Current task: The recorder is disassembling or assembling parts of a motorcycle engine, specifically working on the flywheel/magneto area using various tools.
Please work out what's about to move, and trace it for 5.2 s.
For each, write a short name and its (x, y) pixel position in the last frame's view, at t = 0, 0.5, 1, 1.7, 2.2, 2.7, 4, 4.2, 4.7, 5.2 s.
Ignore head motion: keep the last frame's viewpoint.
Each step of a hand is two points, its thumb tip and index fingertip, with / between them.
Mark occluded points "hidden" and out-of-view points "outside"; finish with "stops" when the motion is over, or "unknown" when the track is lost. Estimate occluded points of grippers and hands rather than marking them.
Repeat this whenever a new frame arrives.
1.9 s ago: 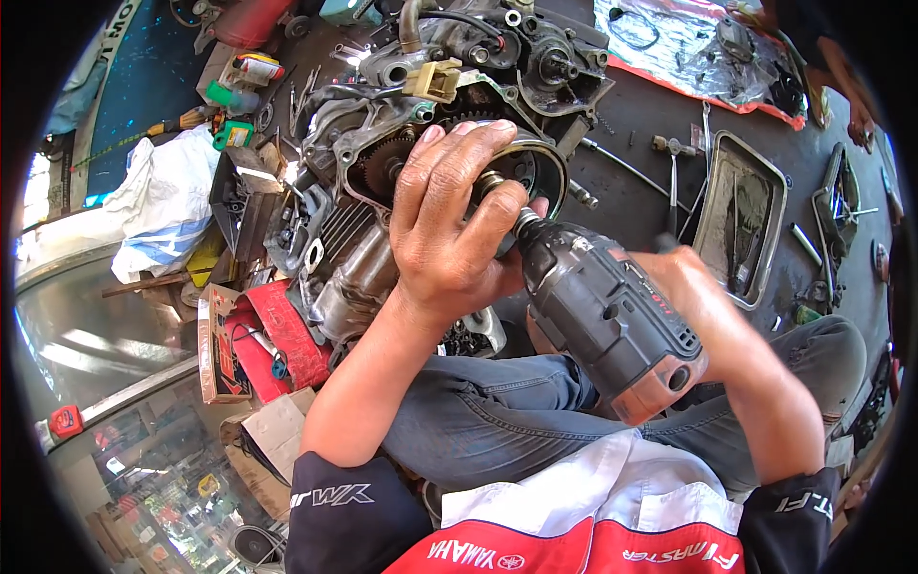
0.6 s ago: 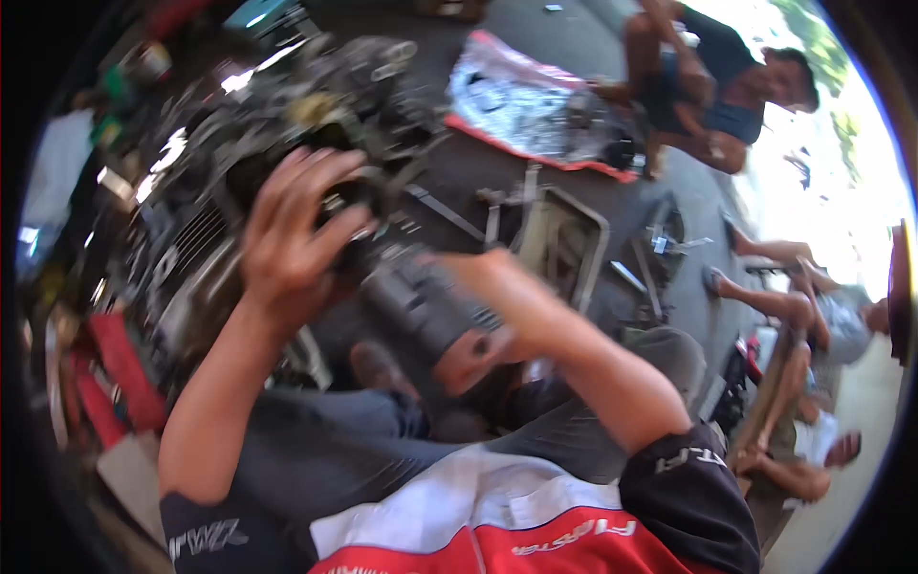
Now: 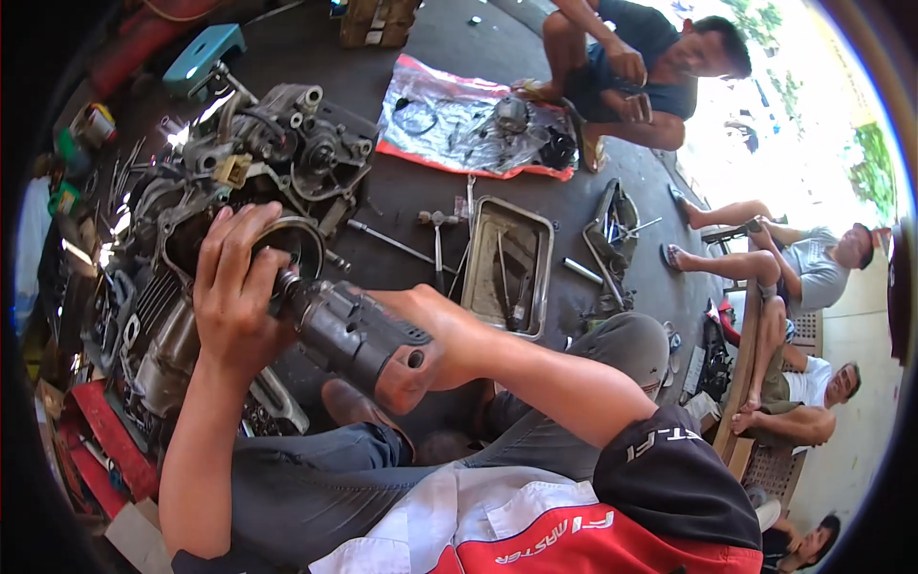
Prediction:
cordless impact wrench: (361, 342) (371, 346) (313, 335) (322, 345) (322, 341) (307, 314) (396, 291) (401, 301) (344, 342) (328, 322)
left hand: (279, 271)/(276, 260) (282, 269)/(278, 260) (268, 261)/(252, 250) (282, 271)/(254, 255) (292, 274)/(251, 261) (271, 261)/(246, 240) (317, 285)/(319, 219) (317, 274)/(310, 248) (278, 273)/(276, 271) (278, 258)/(262, 263)
right hand: (389, 386)/(359, 321) (391, 369)/(368, 324) (375, 357)/(364, 316) (392, 340)/(373, 306) (388, 352)/(373, 313) (365, 349)/(347, 297) (417, 328)/(392, 283) (425, 329)/(398, 284) (405, 336)/(378, 301) (387, 337)/(366, 302)

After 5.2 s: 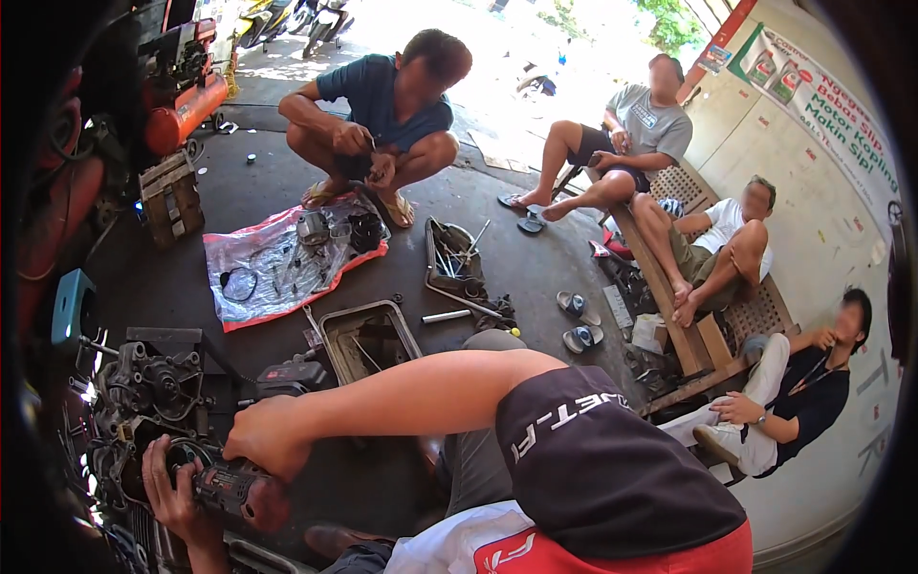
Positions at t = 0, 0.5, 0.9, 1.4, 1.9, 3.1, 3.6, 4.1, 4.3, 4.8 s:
cordless impact wrench: (241, 492) (250, 497) (255, 498) (275, 474) (274, 481) (284, 497) (283, 498) (281, 498) (283, 501) (271, 496)
left hand: (190, 466)/(184, 474) (195, 466)/(187, 472) (194, 462)/(187, 466) (200, 467)/(192, 465) (202, 466)/(193, 466) (201, 456)/(175, 457) stops
right hand: (281, 483)/(257, 466) (294, 491)/(265, 474) (294, 481)/(265, 464) (293, 478)/(269, 459) (297, 488)/(262, 466) (300, 485)/(271, 481) (300, 492)/(272, 483) (303, 497)/(271, 487) (303, 504)/(274, 490) (297, 506)/(264, 485)

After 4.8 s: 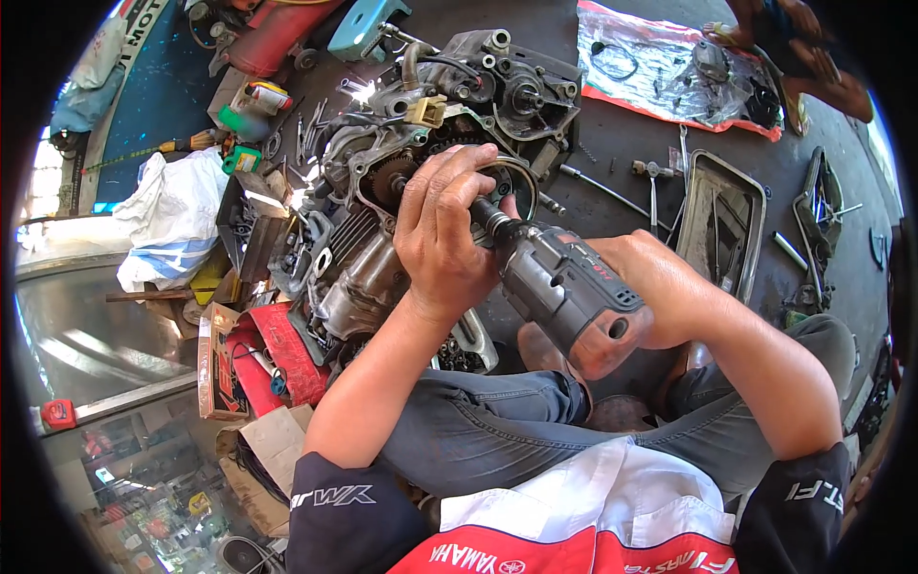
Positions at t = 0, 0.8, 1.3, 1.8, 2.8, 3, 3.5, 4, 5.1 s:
cordless impact wrench: (571, 297) (588, 306) (586, 309) (580, 307) (537, 298) (531, 299) (521, 297) (535, 294) (581, 305)
left hand: (508, 193)/(484, 183) (511, 196)/(495, 192) (512, 194)/(489, 188) (513, 195)/(486, 187) (488, 197)/(480, 207) (484, 199)/(479, 208) (479, 197)/(476, 204) (487, 199)/(482, 200) (508, 195)/(494, 176)
right hand: (592, 330)/(572, 278) (607, 341)/(575, 281) (602, 345)/(560, 272) (591, 347)/(572, 296) (583, 329)/(565, 285) (583, 327)/(565, 288) (576, 334)/(553, 290) (584, 324)/(571, 276) (593, 346)/(556, 279)

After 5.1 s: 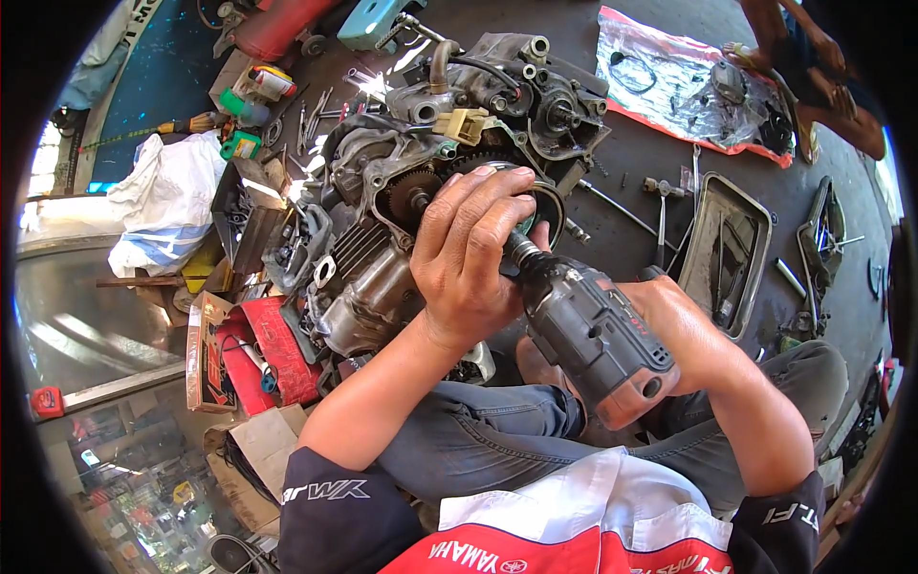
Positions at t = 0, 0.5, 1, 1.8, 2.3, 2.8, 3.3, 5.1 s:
cordless impact wrench: (597, 336) (599, 335) (598, 328) (594, 328) (630, 360) (617, 299) (597, 299) (604, 313)
L-shaped steel socket wrench: (808, 280) (808, 280) (808, 280) (808, 280) (808, 280) (808, 280) (808, 280) (708, 239)
left hand: (534, 219)/(525, 201) (532, 219)/(523, 200) (536, 216)/(520, 195) (529, 214)/(518, 206) (513, 232)/(522, 208) (511, 251)/(523, 223) (470, 236)/(493, 214) (499, 274)/(500, 236)
right hand: (606, 378)/(573, 307) (602, 390)/(592, 328) (605, 368)/(599, 322) (606, 363)/(598, 316) (625, 379)/(606, 337) (601, 325)/(620, 301) (588, 320)/(604, 308) (744, 265)/(756, 263)

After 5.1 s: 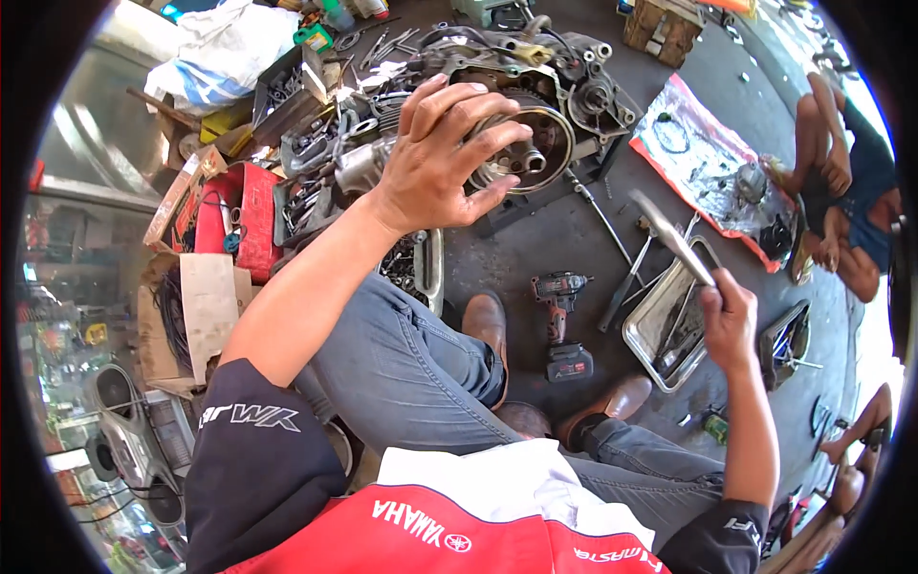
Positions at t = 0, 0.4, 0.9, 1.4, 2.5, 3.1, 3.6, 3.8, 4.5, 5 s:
L-shaped steel socket wrench: (677, 244) (597, 210) (597, 196) (545, 185) (595, 261) (593, 290) (597, 286) (606, 277) (577, 221) (577, 221)
left hand: (505, 178)/(524, 136) (448, 152)/(441, 142) (528, 218)/(494, 191) (698, 284)/(723, 201) (571, 244)/(563, 245) (598, 283)/(575, 279) (597, 284)/(573, 283) (608, 281)/(584, 283) (448, 352)/(445, 324) (384, 281)/(382, 277)
right hand: (702, 286)/(713, 295) (640, 234)/(671, 234) (650, 213)/(692, 195) (648, 202)/(644, 170) (703, 239)/(705, 242) (721, 221)/(726, 218) (717, 225)/(724, 226) (719, 227)/(726, 229) (660, 217)/(658, 214) (600, 299)/(600, 299)

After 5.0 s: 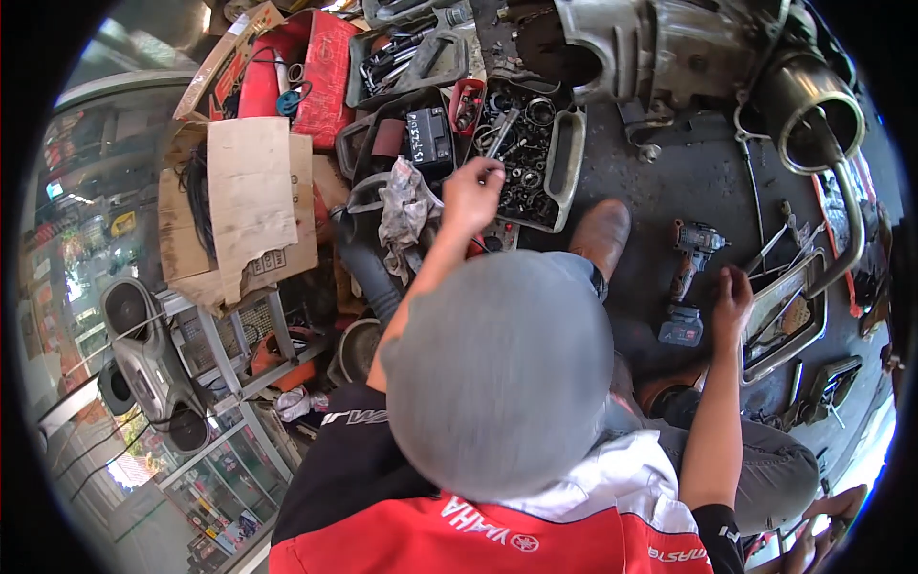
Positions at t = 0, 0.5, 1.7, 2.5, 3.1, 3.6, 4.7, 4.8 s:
left hand: (499, 170)/(495, 164) (531, 173)/(524, 172) (501, 167)/(498, 161) (526, 214)/(519, 209) (540, 208)/(526, 189) (540, 214)/(534, 208) (542, 205)/(535, 200) (539, 203)/(530, 199)
right hand: (726, 268)/(723, 266) (704, 275)/(701, 275) (685, 273)/(690, 262) (678, 278)/(683, 271) (682, 284)/(686, 279) (683, 288)/(689, 283) (681, 291)/(688, 288) (675, 284)/(682, 280)

